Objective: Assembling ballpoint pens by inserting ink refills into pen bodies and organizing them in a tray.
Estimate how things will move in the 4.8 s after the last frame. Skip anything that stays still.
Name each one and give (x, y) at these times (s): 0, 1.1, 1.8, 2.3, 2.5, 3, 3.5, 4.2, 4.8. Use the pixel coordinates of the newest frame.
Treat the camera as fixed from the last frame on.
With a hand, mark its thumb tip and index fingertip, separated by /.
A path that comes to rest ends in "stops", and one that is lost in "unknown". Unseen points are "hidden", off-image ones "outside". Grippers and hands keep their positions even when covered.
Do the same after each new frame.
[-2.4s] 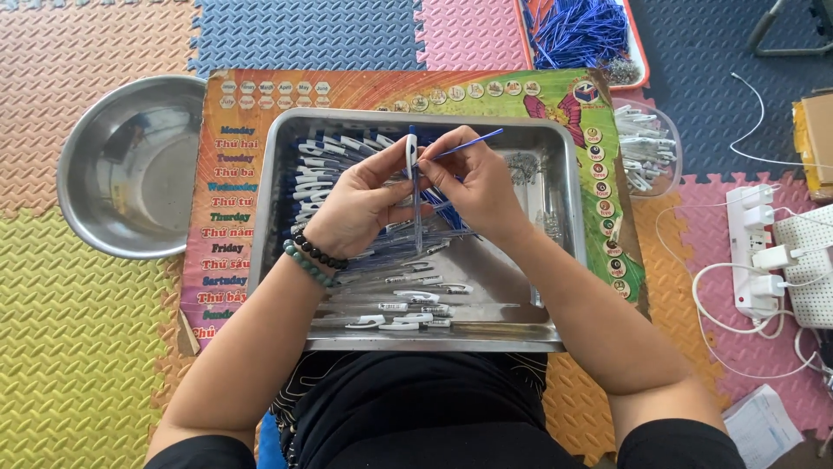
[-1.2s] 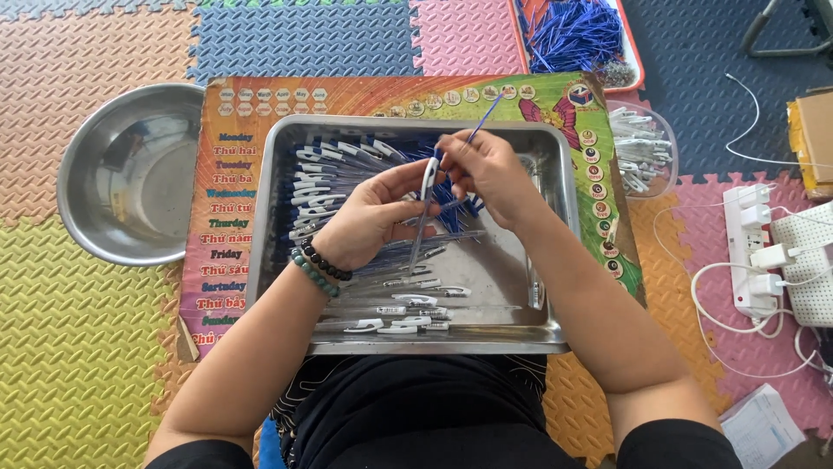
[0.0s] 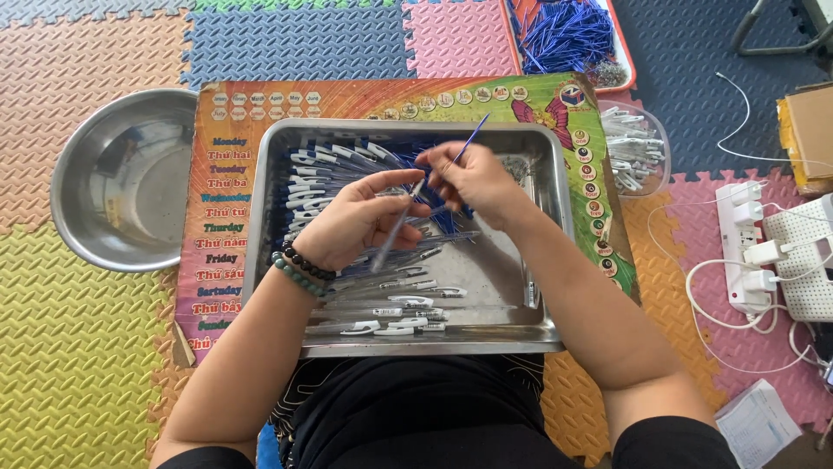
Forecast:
blue ink refill: (467, 143) (468, 150) (485, 142) (455, 198) (472, 130) (464, 125) (459, 146) (452, 158) (440, 172)
clear pen with white clip: (396, 228) (360, 205) hidden hidden hidden hidden hidden hidden hidden
clear pen with white clip: hidden hidden hidden (395, 228) (393, 225) (386, 212) (404, 204) stops
left hand: (402, 199)/(414, 172) (376, 180)/(393, 172) (392, 269)/(398, 258) (385, 244)/(379, 234) (386, 235)/(385, 225) (371, 165)/(382, 154) (403, 188)/(406, 159) (402, 197)/(408, 160) (402, 195)/(406, 157)
right hand: (432, 150)/(426, 161) (438, 147)/(424, 156) (472, 154)/(480, 156) (433, 199)/(429, 179) (434, 178)/(451, 157) (449, 136)/(443, 163) (419, 173)/(423, 165) (412, 177)/(416, 172) (407, 183)/(412, 179)

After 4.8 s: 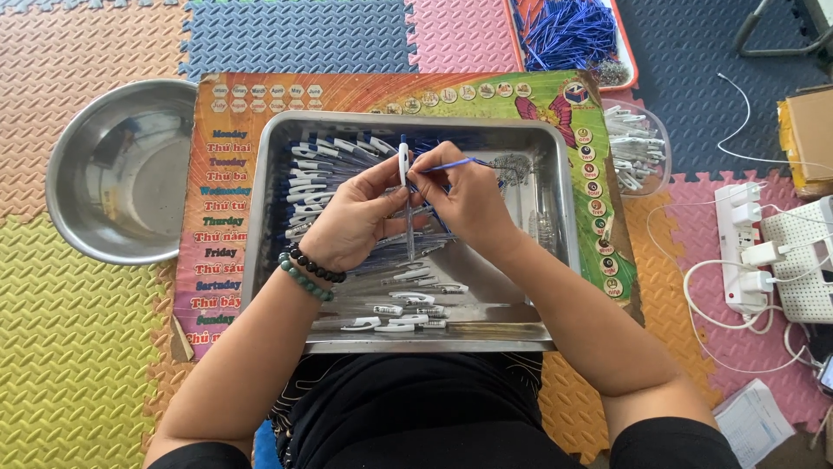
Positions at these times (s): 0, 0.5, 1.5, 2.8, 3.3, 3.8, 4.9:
blue ink refill: (444, 167) (485, 140) (504, 138) (462, 168) (475, 158) (532, 136) (522, 136)
clear pen with white clip: (407, 198) (417, 212) (418, 222) (385, 200) (372, 206) (405, 257) hidden
blue ink refill: hidden hidden hidden hidden (427, 155) (519, 116) (506, 125)
left hand: (405, 190)/(410, 151) (414, 203)/(424, 172) (419, 215)/(432, 184) (393, 181)/(411, 175) (385, 177)/(403, 165) (417, 241)/(434, 222) (394, 251)/(392, 237)
right hand: (411, 178)/(416, 173) (441, 142)/(436, 152) (451, 134)/(438, 138) (426, 158)/(418, 183) (435, 156)/(416, 156) (504, 130)/(507, 134) (493, 145)/(501, 159)

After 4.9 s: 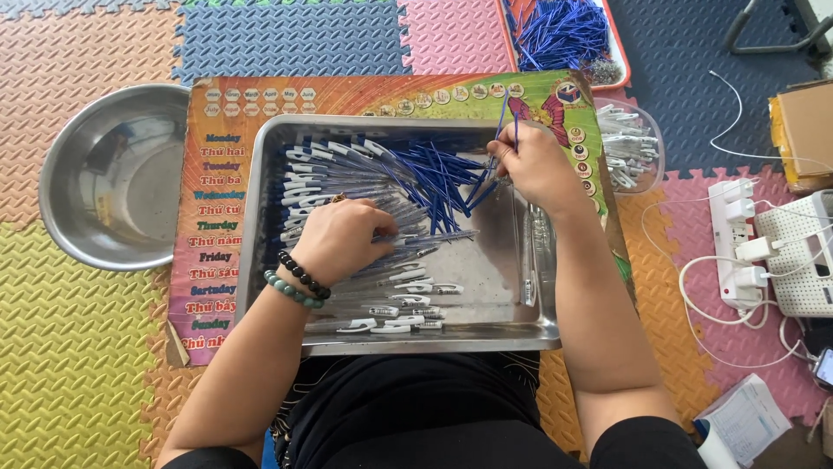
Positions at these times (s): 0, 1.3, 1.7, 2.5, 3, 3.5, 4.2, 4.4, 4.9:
blue ink refill: (515, 135) (436, 180) (472, 116) (463, 142) (467, 153) (456, 166) (442, 187) (470, 151) (482, 155)
clear pen with white clip: hidden (399, 235) (405, 216) (405, 205) (409, 204) (407, 202) (406, 201) (404, 203) (414, 225)
left hand: (389, 252)/(388, 238) (403, 217)/(416, 199) (404, 203)/(407, 170) (404, 195)/(405, 165) (403, 192)/(408, 158) (400, 190)/(401, 152) (398, 187)/(398, 157) (401, 190)/(402, 159) (415, 214)/(424, 185)
right hand: (487, 146)/(495, 159) (410, 180)/(406, 184) (462, 129)/(446, 153) (421, 169)/(427, 161) (414, 176)/(424, 167) (411, 185)/(416, 176) (404, 190)/(406, 185) (441, 172)/(432, 155) (431, 158)/(430, 168)

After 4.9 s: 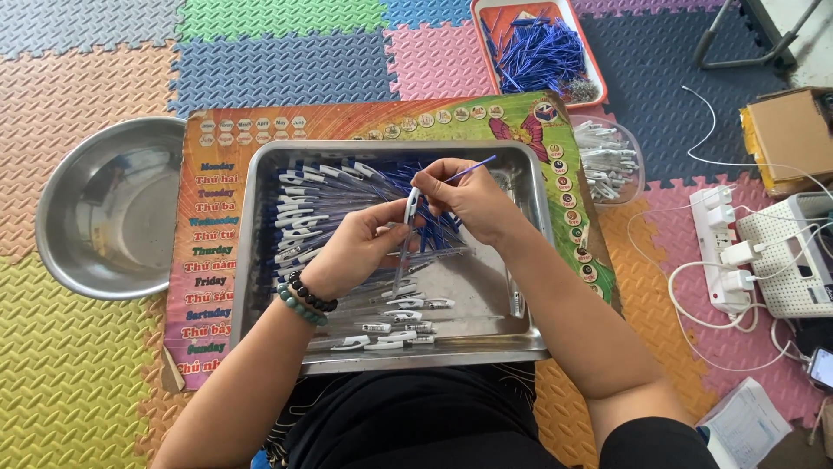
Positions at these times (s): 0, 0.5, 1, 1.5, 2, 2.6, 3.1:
blue ink refill: (466, 171) (479, 167) (490, 169) (445, 187) (464, 176) (474, 162) (486, 138)
clear pen with white clip: (405, 240) (408, 248) (408, 256) (389, 218) (373, 236) (360, 241) hidden
blue ink refill: hidden hidden hidden hidden (416, 183) (435, 167) hidden
left hand: (405, 229)/(413, 201) (409, 237)/(420, 209) (410, 242)/(418, 195) (385, 202)/(400, 190) (379, 207)/(398, 190) (376, 209)/(394, 190) (395, 300)/(416, 280)
right hand: (418, 175)/(418, 185) (435, 156)/(421, 156) (437, 154)/(446, 150) (415, 170)/(404, 197) (424, 169)/(412, 171) (438, 158)/(432, 164) (473, 153)/(480, 162)

